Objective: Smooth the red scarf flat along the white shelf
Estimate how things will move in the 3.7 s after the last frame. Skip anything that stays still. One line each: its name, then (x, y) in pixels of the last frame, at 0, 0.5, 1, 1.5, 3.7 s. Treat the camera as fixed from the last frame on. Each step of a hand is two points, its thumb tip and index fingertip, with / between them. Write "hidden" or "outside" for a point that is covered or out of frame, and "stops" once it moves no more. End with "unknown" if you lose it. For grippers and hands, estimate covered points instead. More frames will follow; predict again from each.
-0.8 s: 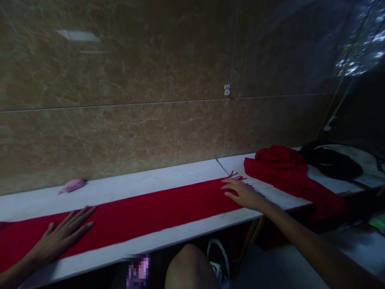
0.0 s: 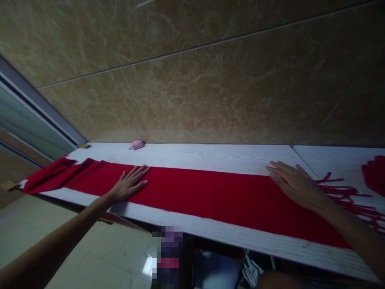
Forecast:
left hand: (146, 181)/(149, 168) (146, 181)/(149, 168) (146, 181)/(149, 168) (146, 181)/(148, 169) (139, 171)/(142, 170)
right hand: (271, 176)/(263, 170) (281, 174)/(276, 171) (277, 174)/(273, 170) (278, 176)/(273, 170) (306, 189)/(302, 183)

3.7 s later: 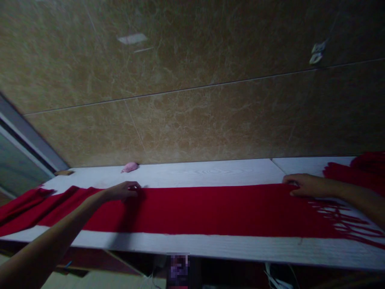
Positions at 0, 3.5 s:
long red fringed scarf: (174, 210) (182, 220)
left hand: (137, 194)/(139, 193) (148, 220)/(151, 215)
right hand: (291, 195)/(287, 190) (345, 238)/(311, 209)

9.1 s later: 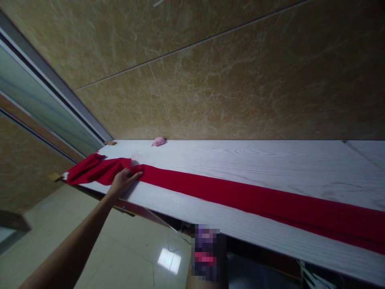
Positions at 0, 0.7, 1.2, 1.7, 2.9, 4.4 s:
long red fringed scarf: (196, 186) (198, 187) (214, 189) (220, 191) (213, 190) (206, 187)
left hand: (142, 173)/(131, 178) (151, 170)/(149, 171) (201, 199)/(205, 195) (228, 207)/(231, 197) outside (275, 210)/(274, 186)

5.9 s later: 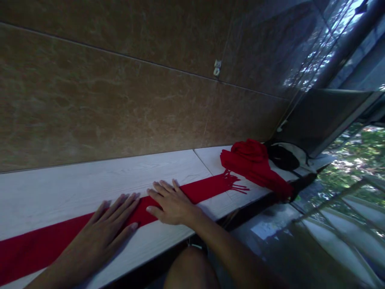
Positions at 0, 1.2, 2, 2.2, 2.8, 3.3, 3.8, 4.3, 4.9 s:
long red fringed scarf: (48, 245) (23, 258) (16, 260) (3, 264) (42, 247) (48, 245) stops
left hand: (131, 230)/(137, 202) (135, 227)/(140, 201) (134, 231)/(135, 199) (111, 229)/(115, 204) outside (22, 252)/(45, 221) (17, 253)/(40, 223) (16, 254)/(39, 224) unknown
right hand: (144, 212)/(146, 191) (164, 197)/(162, 180) (134, 217)/(129, 199) (135, 218)/(130, 201) (146, 213)/(141, 197) (147, 214)/(142, 197) (147, 214)/(142, 197) (147, 214)/(143, 197) (149, 212)/(142, 197)

